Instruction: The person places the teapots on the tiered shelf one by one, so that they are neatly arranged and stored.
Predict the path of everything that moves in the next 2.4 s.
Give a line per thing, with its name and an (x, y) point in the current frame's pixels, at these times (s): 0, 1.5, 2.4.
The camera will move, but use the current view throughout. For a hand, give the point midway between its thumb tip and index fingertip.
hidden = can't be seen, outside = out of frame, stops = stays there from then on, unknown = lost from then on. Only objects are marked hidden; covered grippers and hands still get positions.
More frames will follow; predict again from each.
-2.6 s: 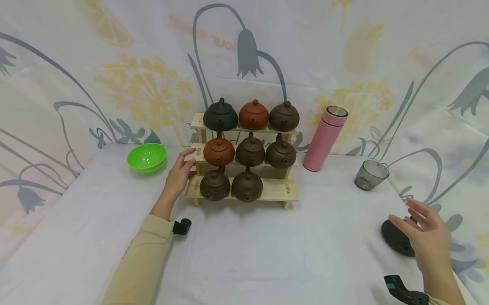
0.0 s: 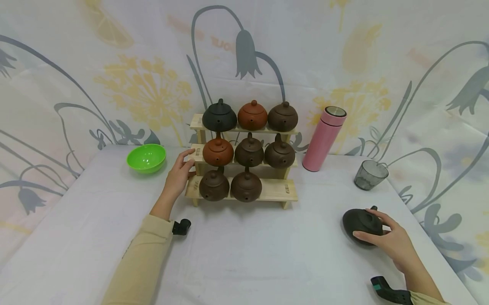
black clay teapot: (362, 226) (298, 195) hidden
right hand: (363, 219) (298, 192) unknown

